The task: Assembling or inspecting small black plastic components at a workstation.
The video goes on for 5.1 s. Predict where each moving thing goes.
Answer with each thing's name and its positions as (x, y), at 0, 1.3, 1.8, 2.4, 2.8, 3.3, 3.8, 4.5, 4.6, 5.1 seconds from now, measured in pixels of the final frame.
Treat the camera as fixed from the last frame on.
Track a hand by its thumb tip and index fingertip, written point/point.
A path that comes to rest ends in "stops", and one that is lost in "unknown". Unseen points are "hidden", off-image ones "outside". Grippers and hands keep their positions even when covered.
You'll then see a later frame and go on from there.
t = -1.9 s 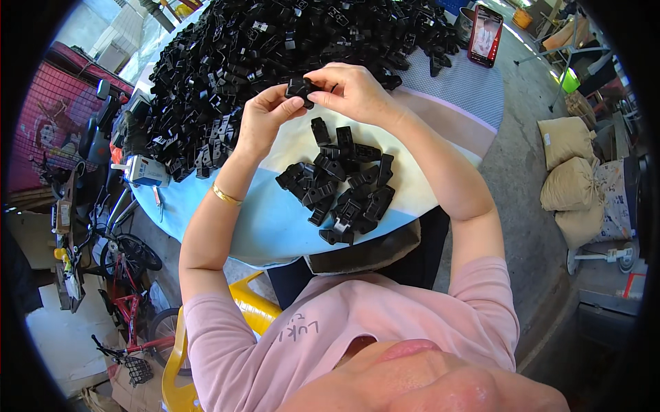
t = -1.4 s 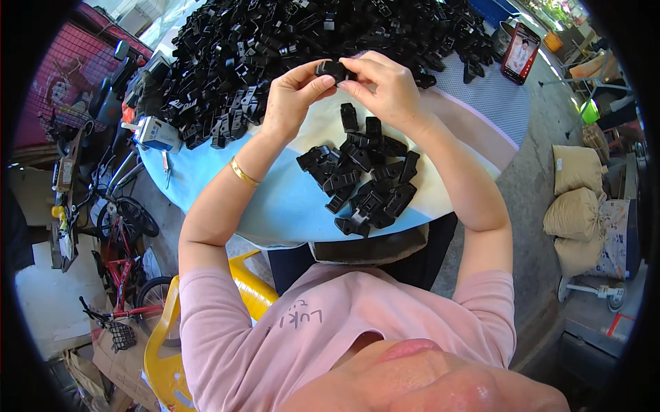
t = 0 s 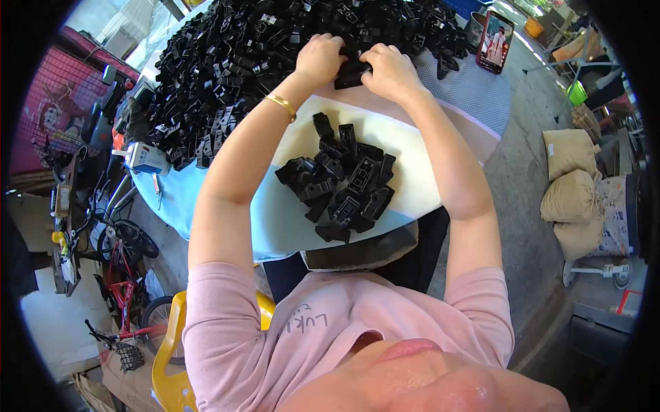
black plastic clip: hidden (319, 86) (313, 82) (306, 85) (321, 95) (364, 122) stops
black plastic clip: hidden hidden hidden hidden hidden hidden (328, 70) (325, 70) (323, 68) (313, 81)
left hand: (343, 57)/(341, 46) (311, 88)/(313, 73) (308, 87)/(303, 70) (316, 88)/(306, 70) (318, 93)/(325, 73) (356, 87)/(350, 75) (325, 76)/(324, 70) (324, 75)/(319, 56) (321, 73)/(317, 55) (322, 76)/(323, 64)
right hand: (372, 70)/(367, 58) (324, 90)/(311, 75) (324, 90)/(320, 69) (316, 98)/(309, 66) (372, 44)/(373, 36) (404, 62)/(410, 55) (334, 75)/(349, 65) (329, 72)/(339, 67) (328, 73)/(337, 67) (350, 54)/(353, 40)

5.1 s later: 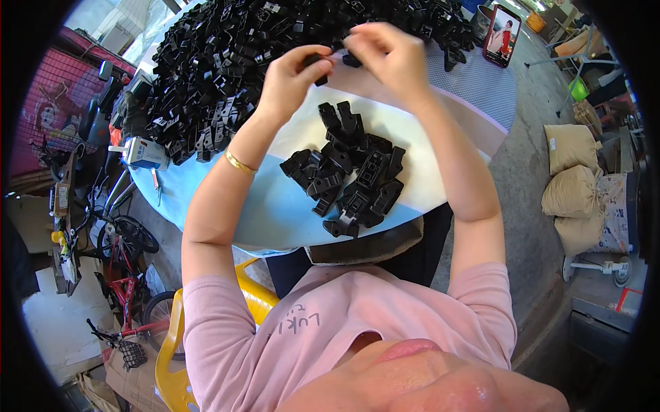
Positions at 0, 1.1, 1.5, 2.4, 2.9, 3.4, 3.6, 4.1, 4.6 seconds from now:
black plastic clip: (318, 70) (334, 108) (334, 108) (334, 108) (334, 108) hidden hidden hidden hidden
black plastic clip: hidden (347, 67) (331, 64) (329, 73) (324, 67) (333, 115) stops
black plastic clip: hidden hidden hidden hidden hidden hidden hidden (321, 72) (331, 60)
left hand: (327, 65)/(327, 53) (341, 74)/(341, 65) (315, 62)/(331, 56) (320, 53)/(336, 71) (338, 73)/(340, 67) (348, 102)/(341, 102) (345, 85)/(346, 65) (337, 78)/(330, 60) (334, 75)/(333, 59)
right hand: (356, 43)/(359, 29) (369, 58)/(371, 46) (342, 64)/(332, 47) (340, 76)/(329, 62) (397, 40)/(401, 31) (352, 73)/(354, 59) (367, 50)/(358, 36) (363, 48)/(360, 32) (338, 65)/(336, 48)

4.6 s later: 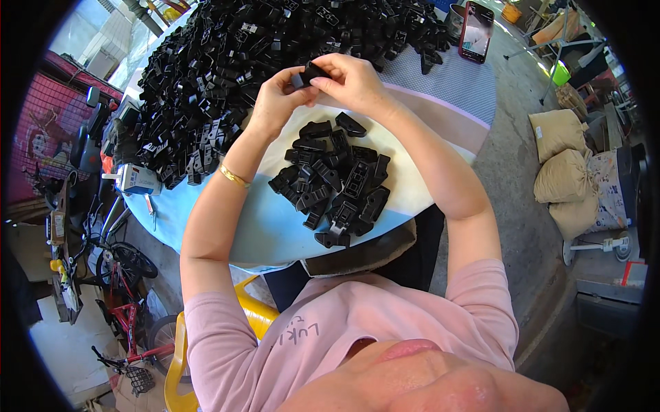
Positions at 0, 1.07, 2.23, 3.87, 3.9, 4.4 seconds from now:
black plastic clip: (309, 75) (311, 74) (298, 79) (322, 118) stops
left hand: (314, 90)/(312, 74) (292, 69)/(307, 79) (291, 65)/(298, 58) (305, 75)/(306, 62) (304, 75)/(306, 62) (297, 69)/(301, 64)
right hand: (317, 80)/(314, 63) (324, 77)/(316, 58) (317, 73)/(320, 49) stops

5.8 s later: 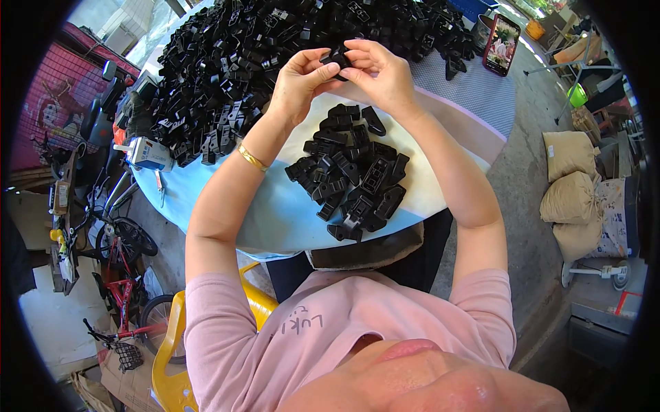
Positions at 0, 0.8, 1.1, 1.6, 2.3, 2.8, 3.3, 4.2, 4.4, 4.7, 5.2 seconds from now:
black plastic clip: (337, 60) (352, 106) (357, 123) (357, 123) (357, 123) hidden hidden hidden hidden hidden hidden
black plastic clip: hidden hidden (345, 69) (334, 68) (339, 63) (331, 71) (340, 85) (356, 109) stops
black plastic clip: hidden hidden hidden hidden hidden hidden hidden (349, 75) (340, 70) (334, 65) (341, 64)
left hand: (333, 66)/(330, 53) (351, 94)/(346, 86) (346, 84)/(349, 72) (335, 74)/(339, 59) (337, 66)/(338, 55) (336, 63)/(334, 57) (367, 107)/(362, 102) (350, 84)/(340, 69) (337, 80)/(337, 72) (328, 70)/(337, 66) (334, 72)/(342, 66)
right hand: (344, 71)/(348, 42) (414, 48)/(421, 43) (393, 66)/(394, 57) (376, 71)/(376, 56) (346, 73)/(346, 61) (331, 83)/(338, 67) (383, 43)/(395, 31) (382, 55)/(385, 49) (381, 54)/(387, 52) (393, 59)/(400, 54) (352, 65)/(355, 48)

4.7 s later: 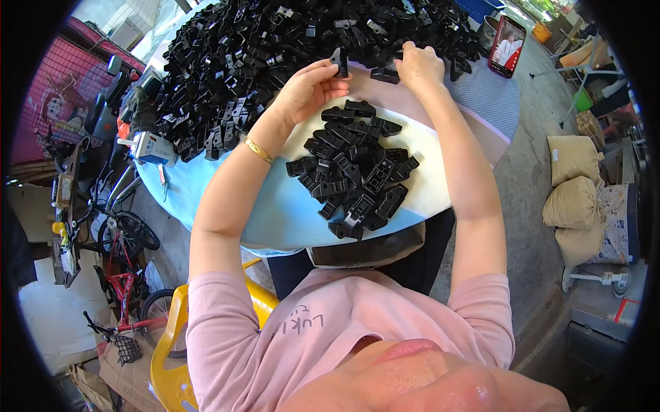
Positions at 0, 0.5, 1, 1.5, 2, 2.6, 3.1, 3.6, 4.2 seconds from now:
black plastic clip: (339, 63) (346, 62) (345, 65) (347, 59) (328, 59) (336, 114) stops
black plastic clip: (385, 75) (385, 75) (385, 75) (385, 75) (385, 75) (382, 74) (363, 53) (350, 61) (345, 56)
left hand: (332, 68)/(342, 64) (339, 70)/(347, 64) (339, 70)/(345, 61) (343, 69)/(346, 56) (332, 51)/(338, 49) (358, 66)/(358, 68) (343, 64)/(349, 63) (332, 56)/(348, 61) (339, 61)/(342, 48)
right hand: (399, 58)/(406, 53) (357, 63)/(360, 46) (354, 70)/(356, 57) (350, 69)/(357, 51) (381, 46)/(388, 32) (380, 83)/(382, 67) (365, 63)/(366, 50) (356, 69)/(353, 48) (357, 63)/(350, 47)

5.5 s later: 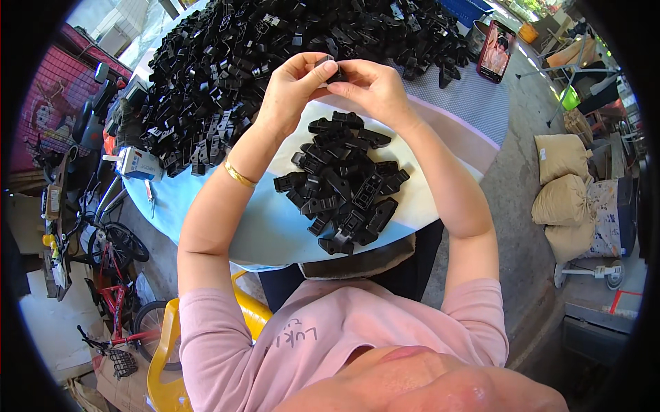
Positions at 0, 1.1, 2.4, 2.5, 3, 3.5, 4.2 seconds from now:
black plastic clip: (330, 70) (340, 149) (340, 149) (340, 149) (340, 149) (340, 149) hidden
black plastic clip: hidden (296, 76) (327, 74) (328, 74) (329, 68) (334, 70) (351, 133)
left hand: (329, 62)/(328, 60) (303, 80)/(301, 68) (327, 72)/(324, 68) (324, 66)/(331, 71) (326, 69)/(332, 66) (336, 78)/(333, 64) (350, 149)/(367, 125)
right hand: (330, 88)/(332, 68) (355, 72)/(366, 61) (361, 83)/(360, 66) (358, 72)/(357, 53) (344, 76)/(343, 55) (344, 78)/(339, 54) (353, 83)/(341, 70)

